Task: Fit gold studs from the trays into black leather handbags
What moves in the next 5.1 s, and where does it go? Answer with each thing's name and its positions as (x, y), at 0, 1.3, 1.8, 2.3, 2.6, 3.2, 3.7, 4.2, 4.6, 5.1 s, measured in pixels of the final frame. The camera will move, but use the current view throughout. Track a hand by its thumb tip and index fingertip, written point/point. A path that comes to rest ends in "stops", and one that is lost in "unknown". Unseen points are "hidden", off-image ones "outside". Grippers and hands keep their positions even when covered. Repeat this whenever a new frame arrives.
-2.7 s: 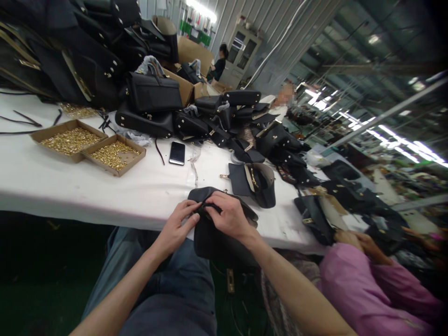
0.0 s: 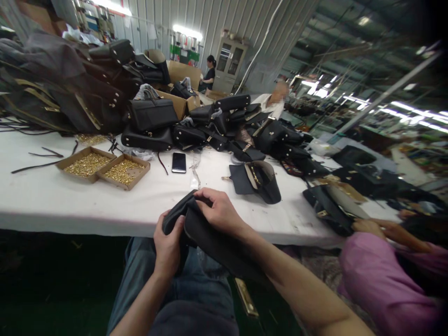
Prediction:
black leather handbag with gold clasp: (196, 229) (219, 191) (195, 205) (203, 216) (201, 215) (212, 197) (218, 200) stops
left hand: (181, 218)/(176, 213) (189, 218)/(182, 205) (188, 229)/(168, 209) (186, 212)/(166, 196) (188, 227)/(167, 200) (188, 205)/(189, 193) (191, 198)/(193, 208) (195, 196)/(199, 198) (195, 205)/(200, 197) (191, 207)/(190, 193)
right hand: (197, 204)/(192, 201) (224, 201)/(219, 198) (194, 205)/(188, 203) (184, 201)/(187, 201) (191, 203)/(187, 203) (196, 196)/(196, 197) (210, 195)/(205, 195) (208, 197)/(203, 197) (200, 200)/(194, 197) (195, 201)/(195, 204)

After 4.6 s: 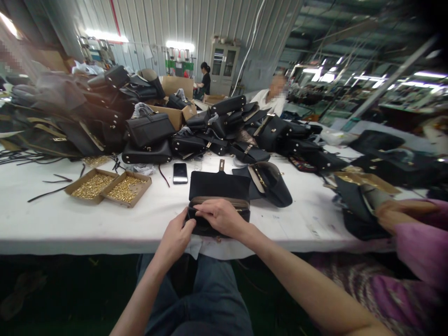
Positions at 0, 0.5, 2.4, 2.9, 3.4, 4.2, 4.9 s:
black leather handbag with gold clasp: (219, 211) (220, 213) (214, 218) (211, 213) (219, 225) (225, 226) (222, 229)
small gold stud: hidden hidden hidden (123, 192) (127, 178) (199, 216) hidden
left hand: (194, 218)/(199, 210) (190, 221)/(189, 205) (192, 213)/(197, 202) (200, 215)/(205, 204) (190, 221)/(197, 219) (187, 229)/(199, 217) (190, 231)/(193, 216)
right hand: (199, 213)/(192, 210) (194, 214)/(195, 217) (127, 198)/(132, 193) (122, 197)/(127, 192) (128, 176)/(131, 181) (203, 222)/(203, 228) (197, 225)/(195, 225)

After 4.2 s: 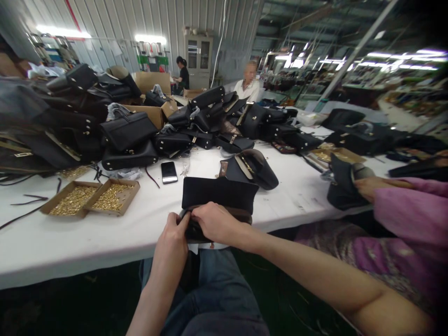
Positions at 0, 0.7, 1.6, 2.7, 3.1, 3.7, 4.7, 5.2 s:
black leather handbag with gold clasp: (218, 217) (215, 220) (215, 220) (215, 222) (214, 223) (212, 222) stops
left hand: (181, 228)/(192, 213) (184, 229)/(185, 213) (182, 229)/(190, 220) (181, 225)/(192, 223) (184, 224)/(193, 219) (186, 219)/(192, 216) (184, 221)/(190, 215) (183, 223)/(186, 219)
right hand: (196, 218)/(197, 224) (190, 222)/(189, 222) (189, 226)/(189, 222) (191, 228)/(188, 222) (190, 227)/(189, 225) (191, 219)/(189, 222) stops

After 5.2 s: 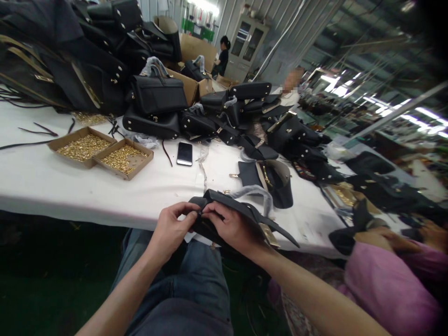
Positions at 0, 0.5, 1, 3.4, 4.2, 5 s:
black leather handbag with gold clasp: (227, 222) (225, 220) (217, 217) (211, 209) (226, 216) (225, 219)
left hand: (198, 212)/(201, 208) (197, 214)/(205, 208) (193, 225)/(199, 214) (187, 218)/(192, 208) (201, 207)/(202, 206) (198, 212)/(203, 210)

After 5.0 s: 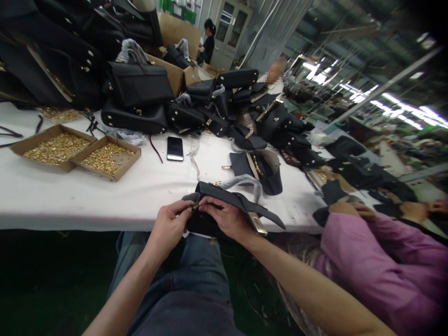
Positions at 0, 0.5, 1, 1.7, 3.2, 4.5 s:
right hand: (200, 205)/(199, 209) (197, 208)/(197, 207) (198, 209)/(197, 211) (197, 210)/(196, 209) (201, 214)/(197, 208) (202, 213)/(197, 206)

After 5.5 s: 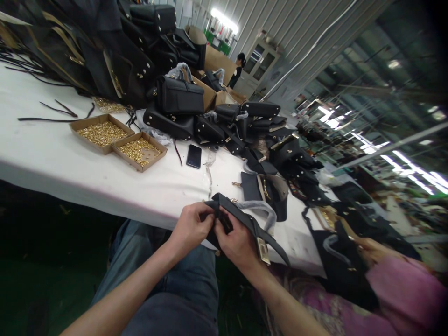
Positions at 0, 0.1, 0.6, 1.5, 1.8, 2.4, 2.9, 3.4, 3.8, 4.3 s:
left hand: (212, 216)/(219, 218) (212, 216)/(218, 219) (214, 216)/(217, 215) (207, 217)/(211, 203) (209, 214)/(216, 203) (212, 227)/(210, 211) (222, 240)/(211, 212) (212, 233)/(214, 219) (207, 227)/(211, 225) (207, 225)/(211, 228)
right hand: (219, 220)/(218, 206) (219, 219)/(218, 208) (219, 218)/(218, 207) (220, 216)/(218, 204) (220, 215)/(219, 204) (218, 213)/(217, 207) (218, 214)/(218, 207) (220, 214)/(218, 207) (219, 216)/(214, 211) (220, 225)/(217, 215)

